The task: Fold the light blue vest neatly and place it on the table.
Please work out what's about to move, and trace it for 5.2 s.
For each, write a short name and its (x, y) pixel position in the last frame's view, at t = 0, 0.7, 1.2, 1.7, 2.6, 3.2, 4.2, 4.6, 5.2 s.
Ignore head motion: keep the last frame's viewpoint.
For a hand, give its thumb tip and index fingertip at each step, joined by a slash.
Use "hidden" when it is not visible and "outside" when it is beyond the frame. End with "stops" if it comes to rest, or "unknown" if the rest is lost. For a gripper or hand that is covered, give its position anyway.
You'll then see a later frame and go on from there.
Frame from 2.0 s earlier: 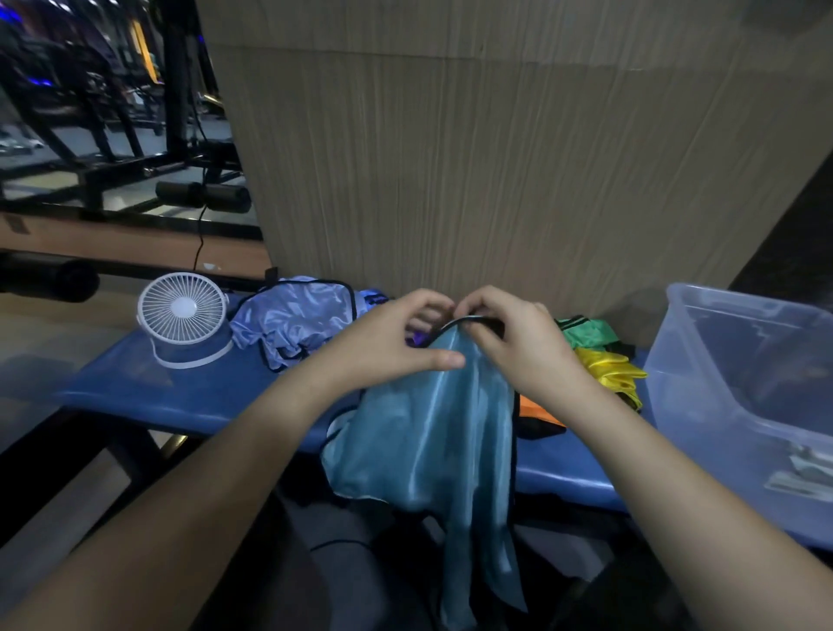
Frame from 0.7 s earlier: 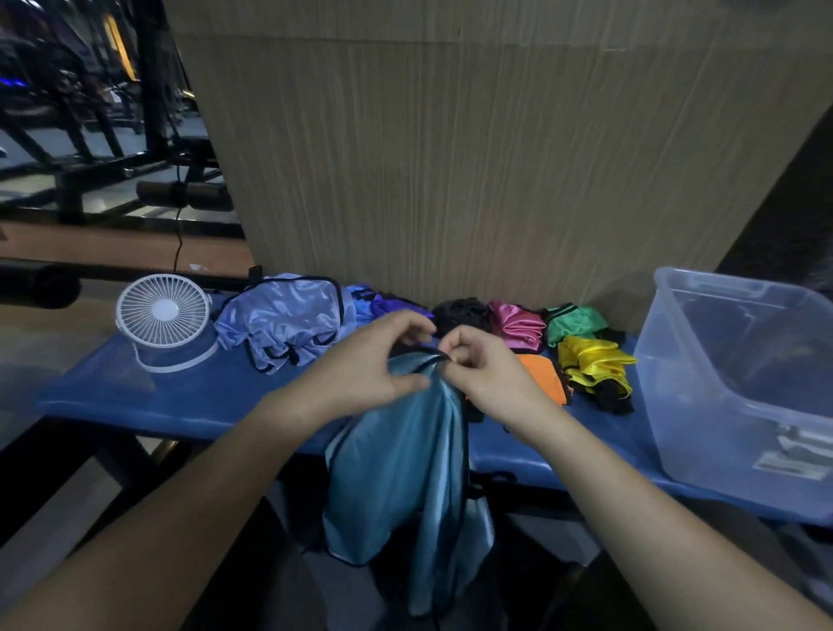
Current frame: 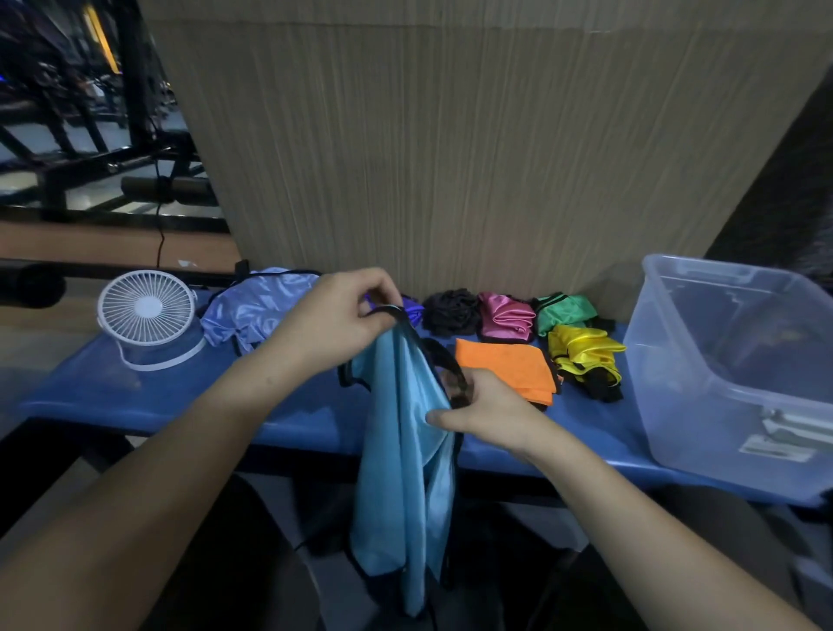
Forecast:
light blue vest with black trim: (406, 455) (396, 442) (405, 440) (460, 486) (343, 434) (404, 448) (458, 475) (441, 476) (421, 481)
left hand: (394, 315)/(398, 314) (256, 326)/(258, 324) (294, 351)/(304, 339) (446, 418)/(445, 379) (368, 351)/(368, 353) (376, 335)/(379, 337) (453, 391)/(450, 358) (433, 363)/(441, 357) (461, 413)/(455, 381)
right hand: (427, 416)/(425, 400) (487, 421)/(484, 418) (480, 395)/(483, 391) (446, 413)/(453, 403) (435, 445)/(436, 411) (438, 421)/(457, 409) (439, 381)/(449, 340) (438, 399)/(441, 357) (433, 413)/(446, 411)

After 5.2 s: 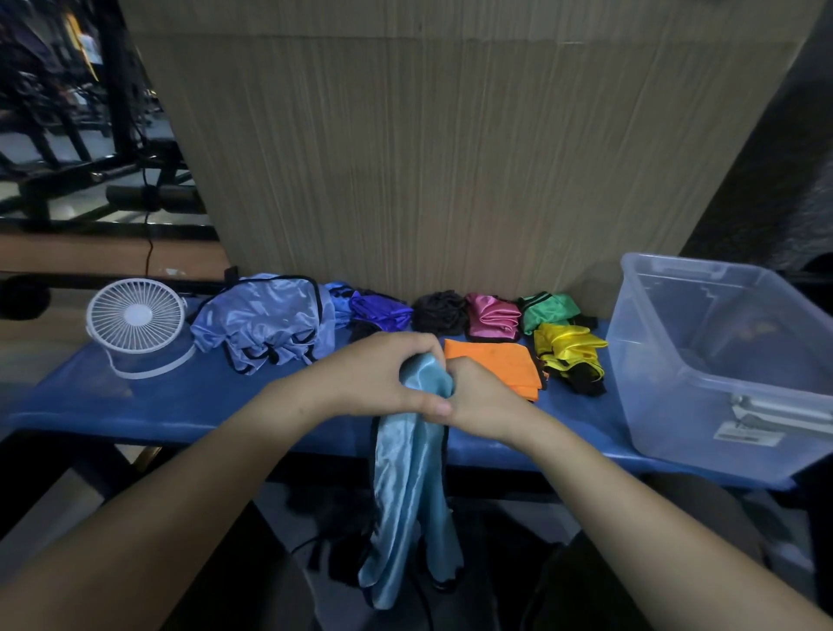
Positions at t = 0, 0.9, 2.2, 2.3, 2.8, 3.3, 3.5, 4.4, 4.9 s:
light blue vest with black trim: (410, 475) (389, 412) (391, 429) (398, 435) (402, 455) (421, 461) (421, 469) (418, 474) (416, 481)
left hand: (447, 408)/(441, 377) (372, 257)/(364, 260) (297, 213)/(291, 220) (314, 230)/(307, 235) (351, 270)/(344, 274) (364, 298)/(353, 303) (361, 312)/(359, 311) (381, 334)/(370, 333) (369, 342)/(359, 349)
right hand: (421, 410)/(434, 407) (441, 441)/(437, 430) (486, 356)/(489, 351) (474, 376)/(480, 360) (499, 352)/(472, 350) (475, 358)/(495, 351) (485, 369)/(487, 360) (459, 339)/(478, 352) (453, 340)/(491, 347)

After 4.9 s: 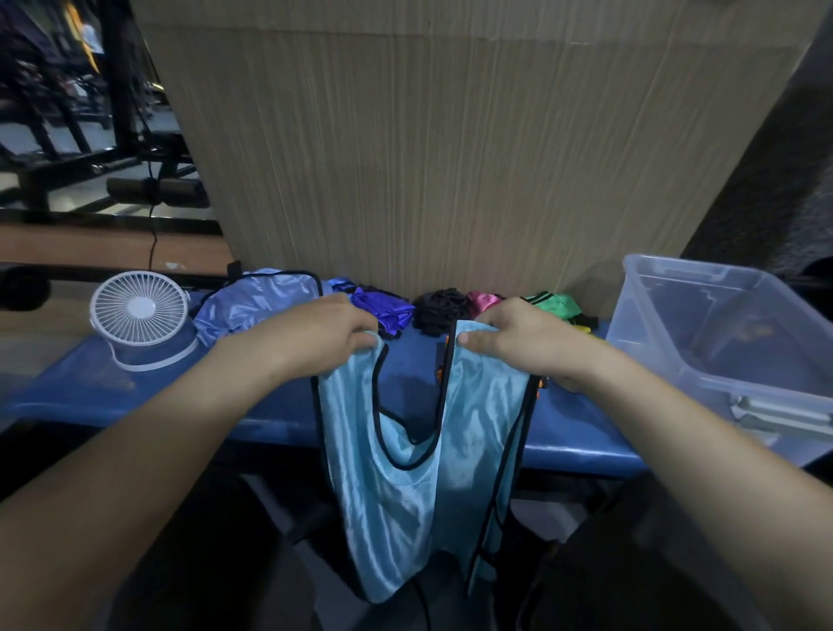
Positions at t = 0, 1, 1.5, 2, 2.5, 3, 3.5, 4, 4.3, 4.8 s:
light blue vest with black trim: (419, 475) (411, 458) (418, 415) (412, 431) (427, 431) (428, 440) (437, 458) (450, 463) (432, 456) (431, 469)
left hand: (374, 337)/(364, 345) (376, 313)/(341, 329) (307, 252)/(294, 261) (319, 251)/(299, 277) (403, 304)/(396, 325) (443, 328)/(437, 334) (467, 376)/(459, 363) (427, 381)/(458, 356) (398, 363)/(437, 342) (438, 375)/(427, 361)
right hand: (458, 337)/(496, 344) (461, 315)/(503, 328) (583, 263)/(586, 277) (540, 265)/(569, 293) (478, 321)/(484, 346) (455, 313)/(442, 338) (444, 320)/(427, 335) (454, 359)/(426, 360) (446, 360)/(466, 362) (425, 354)/(439, 348)

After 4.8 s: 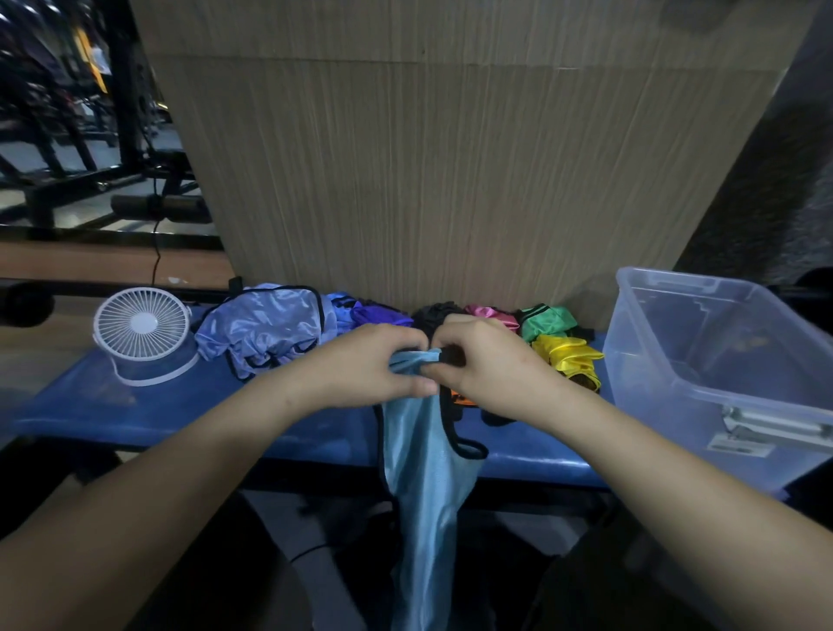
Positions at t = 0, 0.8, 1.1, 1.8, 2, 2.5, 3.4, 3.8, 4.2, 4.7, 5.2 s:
light blue vest with black trim: (427, 481) (407, 443) (430, 415) (383, 314) (374, 292) (368, 305) (377, 385) (374, 398) stops
left hand: (433, 388)/(422, 375) (368, 309)/(380, 316) (336, 258)/(356, 264) (338, 107)/(352, 109) (335, 95)/(348, 99) (329, 130)/(345, 136) (353, 418)/(367, 421) (348, 497)/(363, 484) (353, 485)/(360, 479) (369, 479)/(378, 458) (360, 381)/(359, 367)
right hand: (420, 367)/(434, 362) (467, 404)/(477, 408) (465, 354)/(463, 342) (432, 229)/(435, 234) (422, 212)/(423, 219) (417, 233)/(416, 236) (428, 377)/(421, 371) (430, 393)/(423, 388) (425, 396)/(419, 392) (424, 403)/(419, 391) (419, 372)/(417, 361)

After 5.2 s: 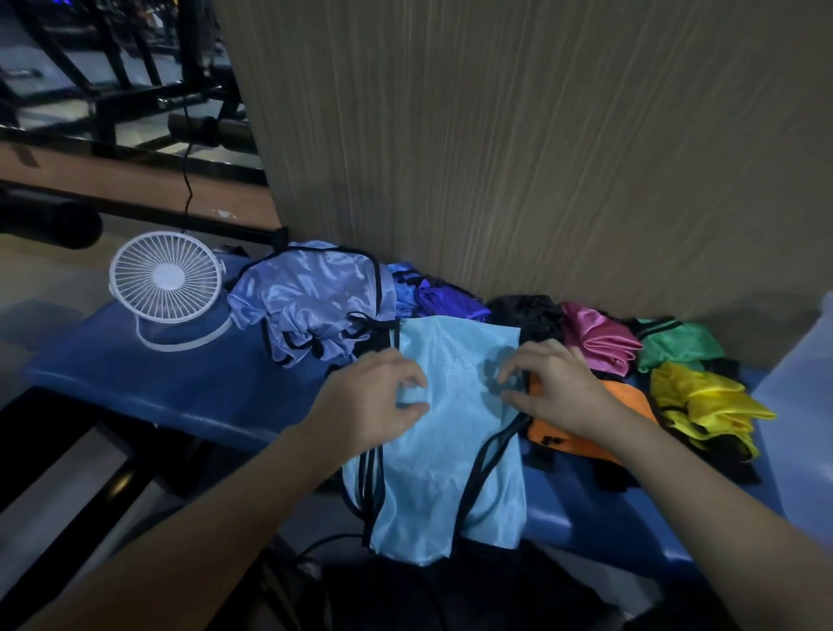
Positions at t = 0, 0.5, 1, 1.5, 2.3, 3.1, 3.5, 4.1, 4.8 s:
light blue vest with black trim: (442, 432) (441, 432) (437, 434) (443, 427) (447, 383) (447, 420) (448, 425) (451, 428) (449, 410)
left hand: (426, 401)/(425, 380) (407, 331)/(390, 319) (410, 342)/(404, 318) (418, 322)/(405, 319) (407, 284)/(405, 267) (388, 429)/(381, 411) (389, 462)/(382, 441) (410, 359)/(410, 340) (410, 375)/(397, 357)
right hand: (501, 395)/(500, 379) (508, 347)/(512, 326) (500, 348)/(506, 316) (515, 333)/(520, 330) (518, 294)/(523, 294) (532, 435)/(533, 426) (532, 470)/(531, 463) (511, 385)/(506, 374) (503, 386)/(509, 377)

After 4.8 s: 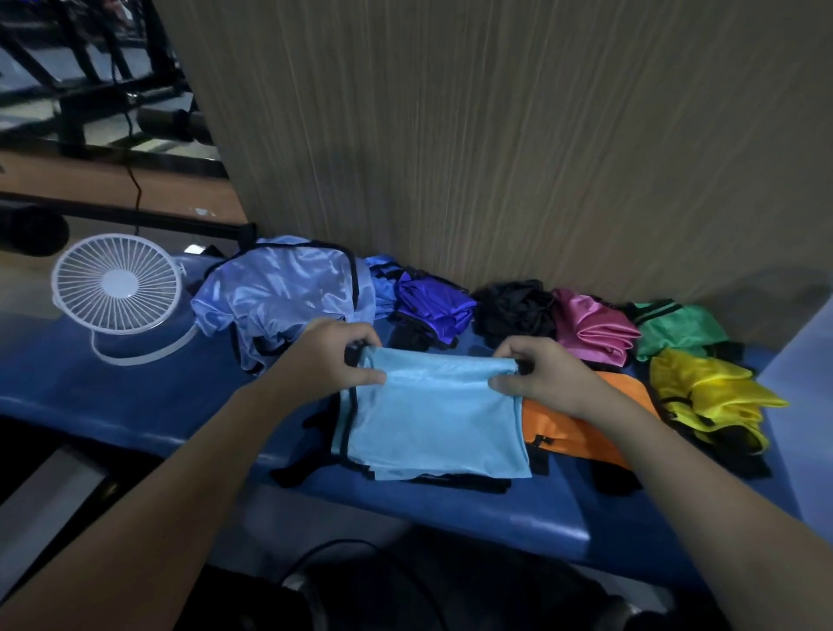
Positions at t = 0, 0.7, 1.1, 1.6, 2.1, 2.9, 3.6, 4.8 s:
light blue vest with black trim: (435, 416) (436, 424) (433, 434) (428, 435) (422, 436) (401, 439) (426, 436) (430, 413)
left hand: (391, 379)/(377, 360) (351, 396)/(362, 392) (371, 456)/(370, 441) (403, 421)/(400, 406) (394, 432)/(404, 394) (372, 423)/(362, 417) (398, 375)/(386, 376) (424, 370)/(425, 342)
right hand: (492, 386)/(499, 376) (518, 413)/(511, 397) (516, 462)/(512, 443) (462, 443)/(466, 420) (457, 456)/(459, 424) (453, 439)/(452, 438) (460, 376)/(477, 363) (454, 379)/(466, 356)

